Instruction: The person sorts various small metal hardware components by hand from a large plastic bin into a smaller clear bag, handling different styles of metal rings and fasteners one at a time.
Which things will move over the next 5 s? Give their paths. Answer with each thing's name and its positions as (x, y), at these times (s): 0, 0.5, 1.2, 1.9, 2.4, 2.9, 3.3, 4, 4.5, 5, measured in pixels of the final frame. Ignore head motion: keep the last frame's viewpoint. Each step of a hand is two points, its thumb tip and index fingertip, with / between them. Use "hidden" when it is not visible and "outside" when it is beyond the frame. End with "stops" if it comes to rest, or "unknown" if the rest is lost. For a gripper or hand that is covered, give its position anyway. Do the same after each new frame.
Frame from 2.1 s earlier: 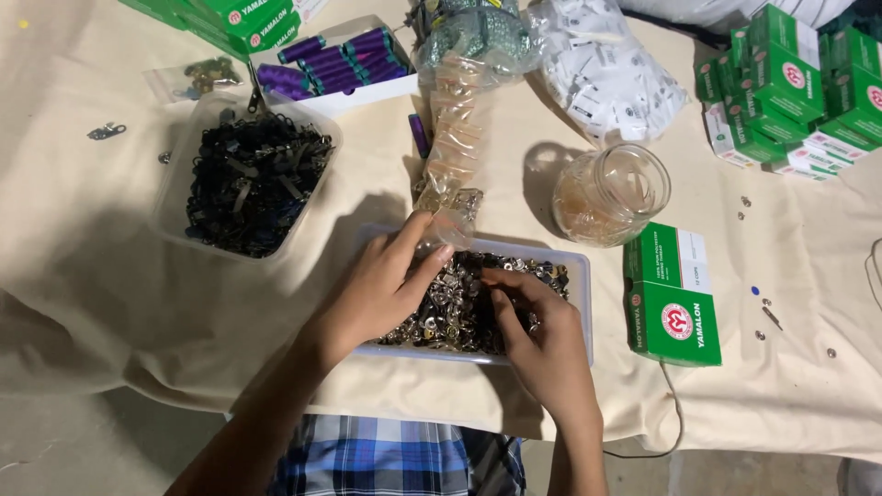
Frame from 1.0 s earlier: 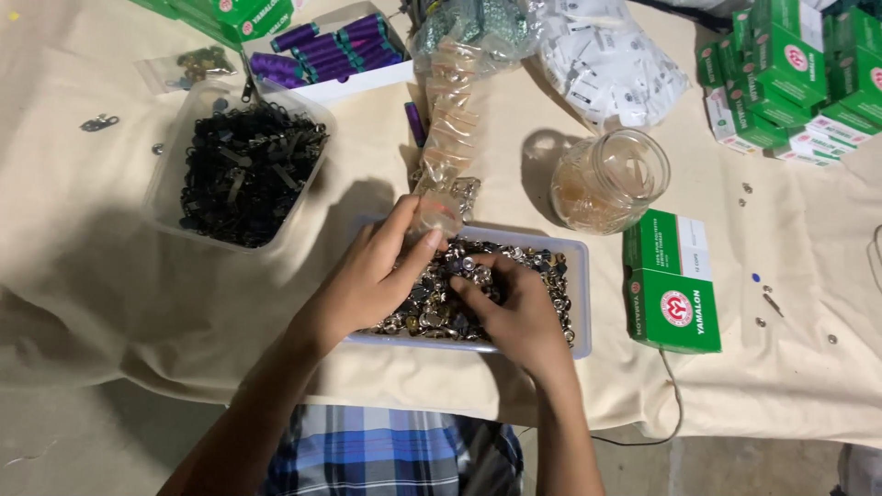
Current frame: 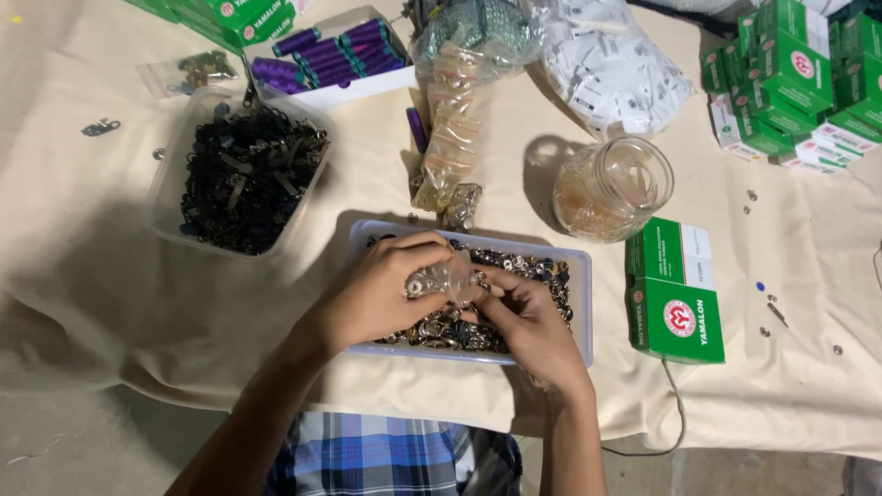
small clear plastic bag of metal fasteners: (440, 278) (438, 282) (434, 282) (438, 275) (439, 283) (413, 253) (419, 247) (419, 251) (434, 252) (407, 242)
left hand: (448, 296)/(456, 277) (460, 294)/(466, 276) (458, 298)/(455, 282) (468, 303)/(468, 256) (468, 322)/(462, 268) (447, 278)/(438, 253) (441, 259)/(433, 258) (447, 259)/(423, 253) (458, 262)/(459, 239) (438, 243)/(438, 220)
right hand: (463, 292)/(449, 267) (466, 283)/(434, 279) (462, 289)/(456, 279) (504, 271)/(492, 265) (497, 280)/(486, 273) (525, 270)/(515, 294) (495, 263)/(489, 287) (549, 302)/(518, 279) (510, 299)/(511, 280) (496, 297)/(495, 290)

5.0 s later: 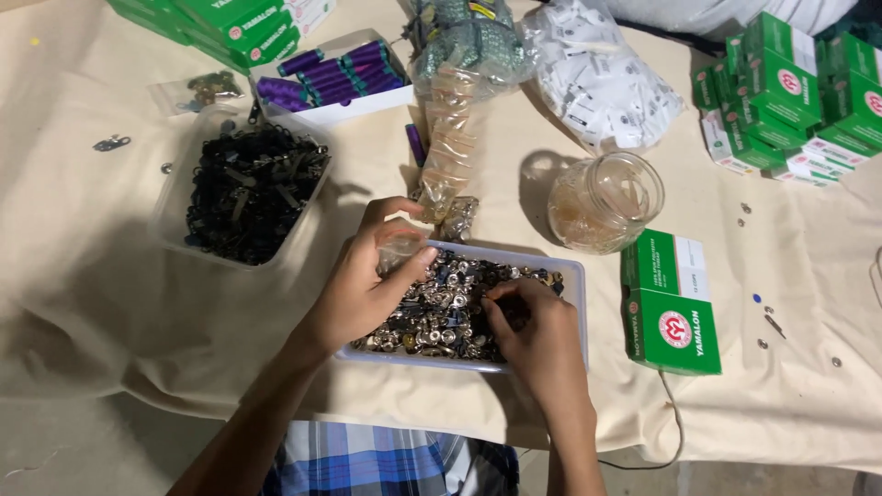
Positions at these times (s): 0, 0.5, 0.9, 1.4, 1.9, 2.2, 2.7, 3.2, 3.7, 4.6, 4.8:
small clear plastic bag of metal fasteners: (400, 251) (431, 280) (421, 263) (413, 255) (418, 264) (436, 275) (438, 278) (429, 259) (425, 257) (449, 267) (448, 263)
left hand: (430, 251)/(431, 229) (451, 301)/(461, 249) (446, 269)/(454, 247) (440, 266)/(436, 233) (447, 280)/(444, 241) (436, 272)/(462, 259) (441, 281)/(465, 255) (429, 259)/(449, 229) (439, 276)/(451, 232) (450, 276)/(466, 259) (450, 275)/(469, 255)
right hand: (489, 305)/(488, 298) (483, 284)/(493, 272) (495, 285)/(487, 271) (510, 301)/(513, 290) (477, 303)/(481, 290) (503, 289)/(507, 289) (468, 288)/(453, 276) (443, 330)/(444, 314) (491, 292)/(489, 270) (467, 305)/(461, 289) (475, 297)/(463, 281)

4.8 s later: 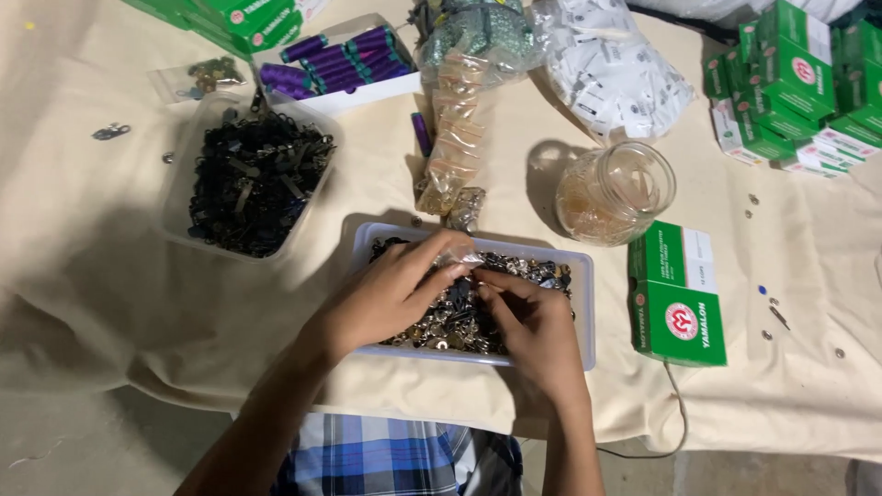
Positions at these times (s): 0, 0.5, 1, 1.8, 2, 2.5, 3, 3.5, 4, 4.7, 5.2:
small clear plastic bag of metal fasteners: (456, 256) (443, 263) (442, 251) (448, 257) (451, 262) (449, 264) (442, 260) (450, 270) (452, 264) (446, 263) (448, 274)
left hand: (458, 269)/(477, 249) (461, 275)/(468, 232) (448, 266)/(457, 242) (451, 272)/(459, 256) (453, 275)/(462, 258) (454, 279)/(462, 262) (450, 273)/(457, 259) (450, 297)/(454, 260) (451, 294)/(455, 253) (460, 281)/(463, 244) (461, 287)/(476, 257)
right hand: (482, 291)/(470, 274) (500, 287)/(496, 261) (477, 290)/(472, 255) (476, 291)/(464, 264) (478, 293)/(468, 276) (481, 298)/(484, 293) (499, 283)/(504, 270) (483, 289)/(484, 272) (479, 286)/(477, 276) (484, 274)/(476, 264) (482, 272)/(478, 261)

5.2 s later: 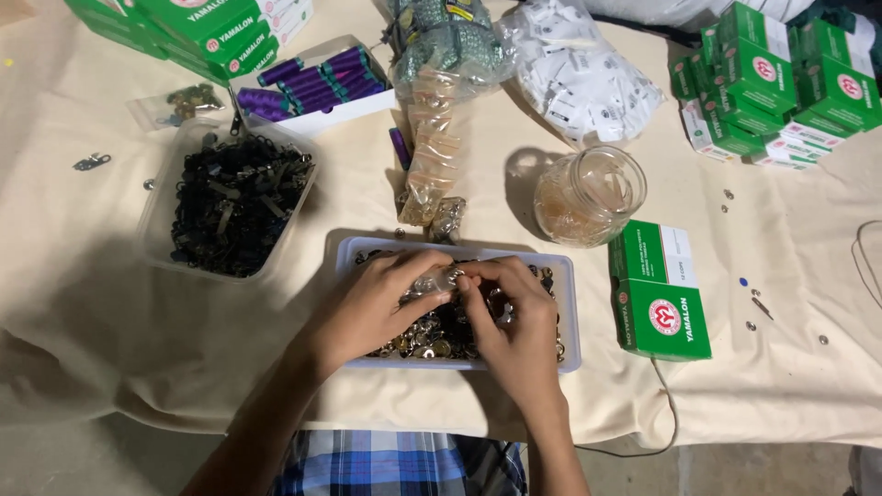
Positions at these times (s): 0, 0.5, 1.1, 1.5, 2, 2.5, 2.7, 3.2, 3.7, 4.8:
small clear plastic bag of metal fasteners: (431, 282) (419, 287) (407, 258) (393, 249) (410, 256) (415, 266) (415, 265) (415, 264) (418, 264) (421, 288)
small silver metal ring: (455, 277) (435, 281) hidden hidden hidden hidden hidden hidden hidden hidden
left hand: (444, 295)/(458, 265) (431, 296)/(446, 267) (430, 262)/(442, 252) (410, 250)/(422, 248) (428, 258)/(425, 257) (435, 272)/(437, 266) (439, 270)/(434, 268) (441, 269)/(430, 266) (438, 276)/(437, 264) (433, 306)/(443, 271)
right hand: (463, 278)/(458, 268) (446, 289)/(439, 268) (481, 278)/(472, 268) (424, 295)/(427, 284) (430, 312)/(425, 296) (504, 305)/(507, 283) (494, 307)/(496, 275) (479, 295)/(485, 277) (485, 296)/(485, 279) (436, 295)/(435, 279)

